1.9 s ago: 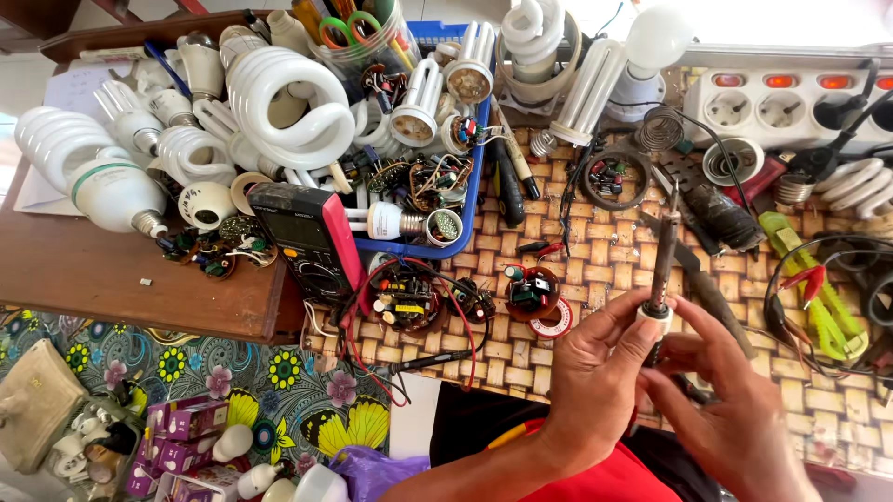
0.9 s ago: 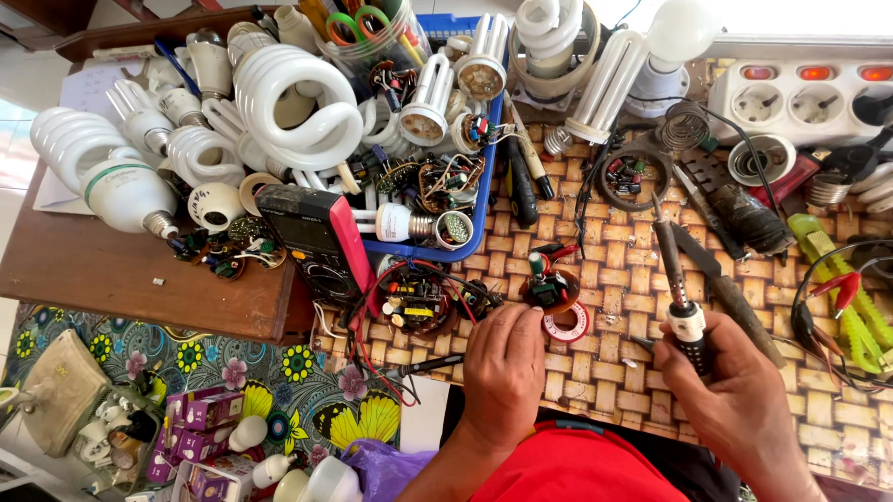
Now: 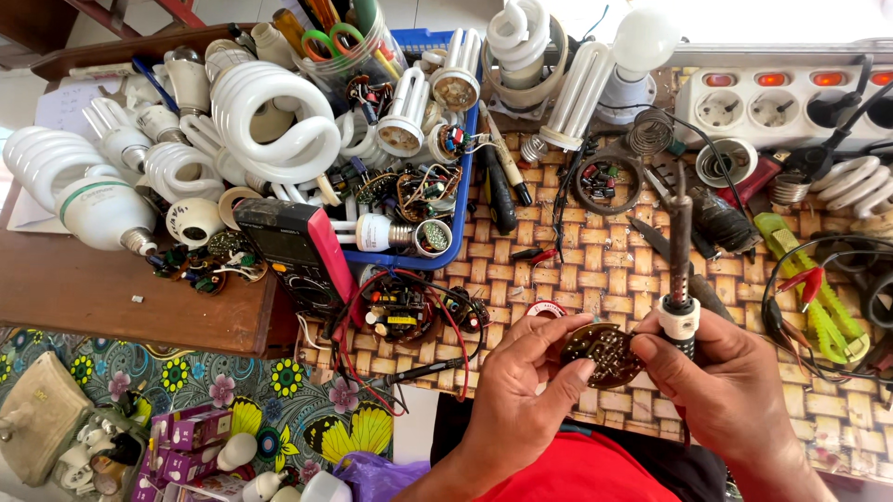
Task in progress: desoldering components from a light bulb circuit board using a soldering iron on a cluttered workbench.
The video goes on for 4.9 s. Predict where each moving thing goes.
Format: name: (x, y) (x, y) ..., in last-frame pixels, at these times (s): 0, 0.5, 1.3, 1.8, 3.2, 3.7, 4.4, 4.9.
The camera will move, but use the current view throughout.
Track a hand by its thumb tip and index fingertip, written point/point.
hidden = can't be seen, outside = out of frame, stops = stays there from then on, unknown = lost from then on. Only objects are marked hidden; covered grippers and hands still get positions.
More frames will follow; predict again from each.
soldering iron: (678, 307) (672, 311) (669, 344) (658, 341) (655, 342) (656, 345) (669, 352) (668, 356)
round bulb circuit board: (603, 354) (580, 339) (506, 311) (506, 314) (504, 315) (503, 316) (495, 296) (506, 304)
left hand: (589, 364)/(589, 318) (582, 342)/(583, 305) (510, 309)/(515, 273) (513, 311)/(519, 278) (508, 317)/(516, 284) (506, 316)/(513, 280) (507, 316)/(509, 278) (498, 319)/(512, 291)
right hand: (640, 343)/(638, 336) (634, 338)/(631, 338) (668, 361)/(675, 321) (660, 357)/(664, 320) (658, 365)/(666, 326) (656, 364)/(667, 333) (679, 380)/(674, 340) (679, 376)/(678, 338)

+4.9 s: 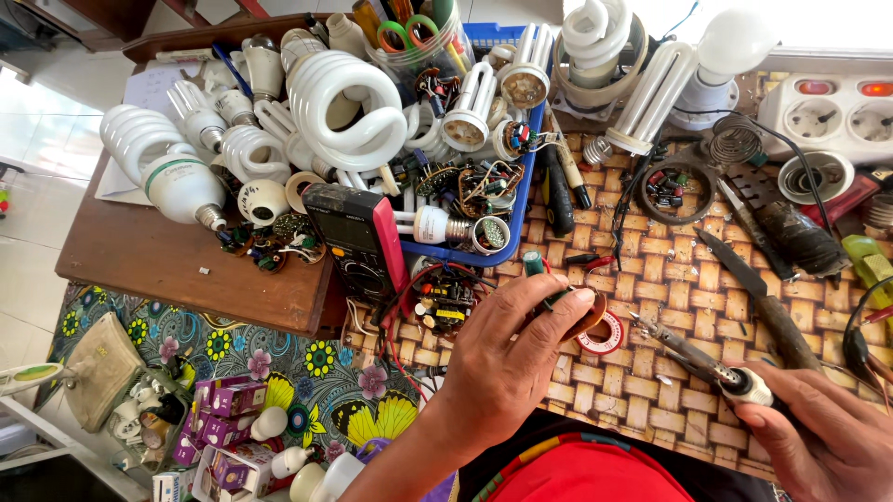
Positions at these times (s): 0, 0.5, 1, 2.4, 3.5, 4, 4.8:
soldering iron: (735, 381) (722, 382) (718, 381) (730, 382) (697, 320) (645, 250) (640, 245)
round bulb circuit board: (573, 310) (569, 324) (564, 324) (566, 333) (536, 316) stops
left hand: (559, 324)/(581, 297) (574, 327)/(577, 290) (571, 326)/(575, 294) (574, 330)/(577, 302) (547, 321)/(545, 282) (535, 311)/(534, 281) (538, 310)/(538, 281)
right hand: (747, 403)/(747, 362) (728, 401)/(733, 370) (719, 403)/(726, 364) (737, 413)/(742, 365) (672, 350)/(670, 334) (633, 277)/(634, 254) (634, 271)/(637, 268)

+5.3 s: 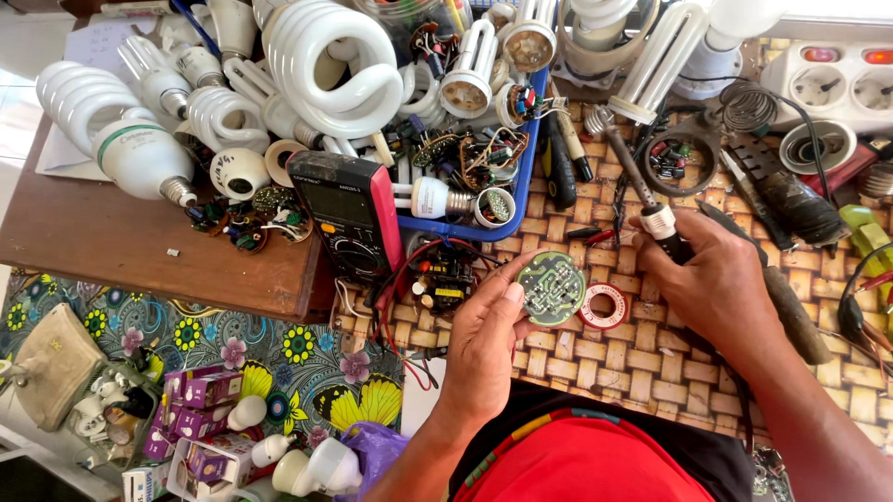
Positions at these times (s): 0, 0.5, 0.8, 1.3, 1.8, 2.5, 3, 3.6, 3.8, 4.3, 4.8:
soldering iron: (654, 215) (644, 216) (636, 221) (664, 205) (663, 205) (686, 273) (657, 286) (650, 285) (651, 286) (687, 270) (644, 266)
round bulb circuit board: (548, 289) (545, 285) (542, 288) (537, 293) (547, 291) (561, 271) (571, 255) (571, 251) (574, 251) (585, 259) (591, 261)
left hand: (516, 289)/(542, 257) (526, 295)/(535, 258) (524, 297)/(529, 259) (521, 303)/(526, 263) (537, 302)/(540, 263) (563, 280)/(552, 244) (579, 261)/(562, 225) (580, 248)/(566, 221) (580, 250)/(568, 224) (589, 256)/(578, 237) (597, 261)/(584, 239)
right hand: (647, 241)/(637, 220) (634, 241)/(645, 242) (637, 249)/(654, 258) (655, 233)/(667, 237) (649, 234)/(663, 248) (649, 293)/(645, 281) (641, 313)/(635, 304) (639, 313)/(632, 306) (640, 315)/(634, 308) (634, 287)/(673, 276) (626, 277)/(643, 275)

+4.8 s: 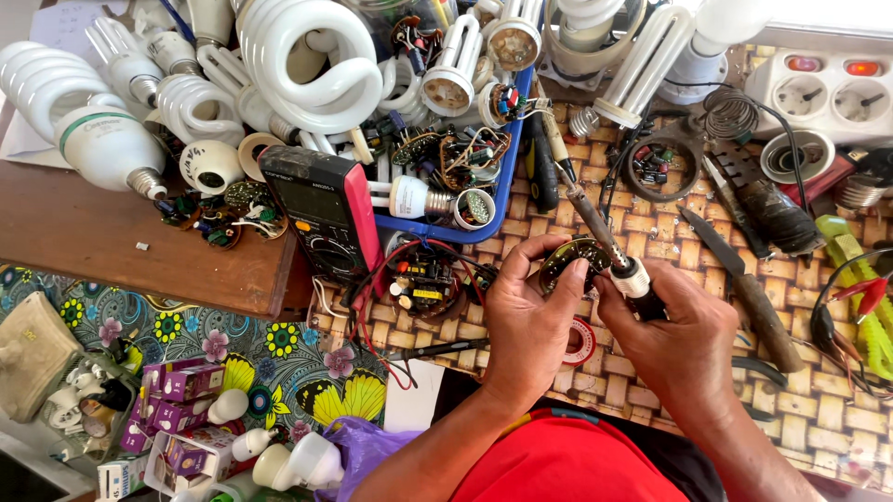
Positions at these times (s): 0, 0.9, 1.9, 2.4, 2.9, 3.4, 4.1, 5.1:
soldering iron: (627, 271) (628, 284) (643, 287) (633, 284) (633, 282) (630, 280) (619, 281) (695, 319)
round bulb circuit board: (573, 265) (570, 264) (558, 263) (565, 271) (569, 270) (566, 270) (560, 274) (555, 272)
left hand: (580, 264)/(566, 242) (572, 268)/(566, 232) (570, 277)/(555, 244) (581, 273)/(568, 239) (577, 268)/(572, 240) (573, 267)/(571, 242) (567, 269)/(572, 245) (562, 266)/(568, 247)
right hand: (609, 281)/(625, 279) (598, 297)/(607, 290) (613, 300)/(621, 290) (603, 298)/(609, 288) (604, 298)/(607, 291) (600, 297)/(606, 289) (599, 301)/(601, 294) (692, 331)/(709, 301)

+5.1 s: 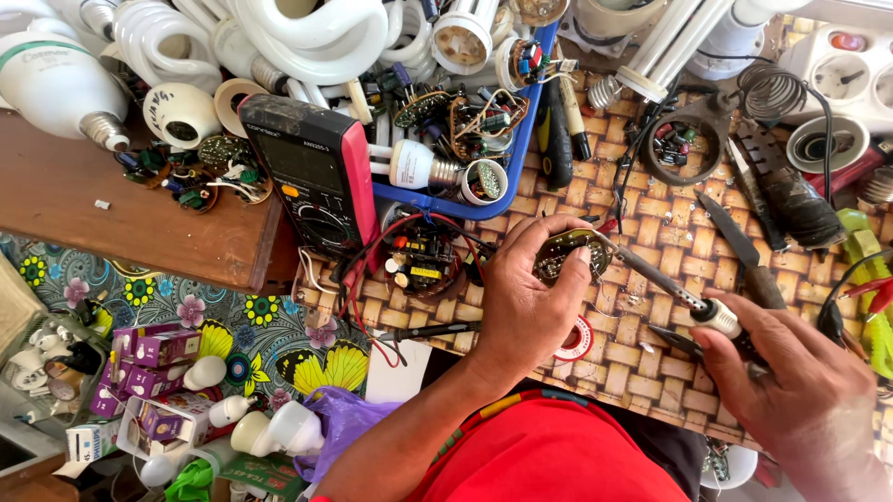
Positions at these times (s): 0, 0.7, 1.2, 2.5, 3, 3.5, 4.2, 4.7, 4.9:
right hand: (703, 325)/(724, 294) (706, 327)/(726, 301) (706, 330)/(724, 305) (706, 325)/(722, 299) (698, 339)/(724, 296) (710, 339)/(729, 289) (723, 322)/(733, 286) stops

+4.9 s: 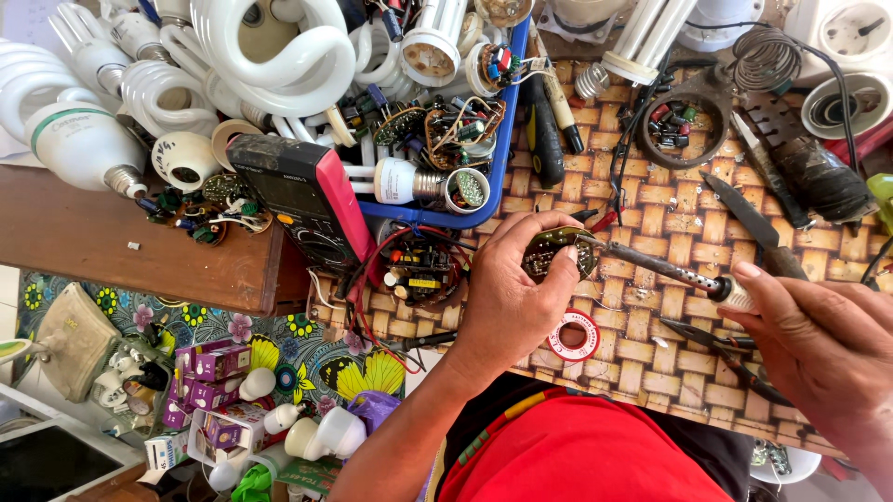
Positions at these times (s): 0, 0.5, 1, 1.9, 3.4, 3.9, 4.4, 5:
right hand: (735, 308)/(740, 270) (737, 307)/(741, 270) (734, 312)/(745, 268) (732, 316)/(745, 276) (732, 304)/(745, 272) (733, 303)/(742, 271) (730, 314)/(740, 275) (734, 330)/(749, 279)

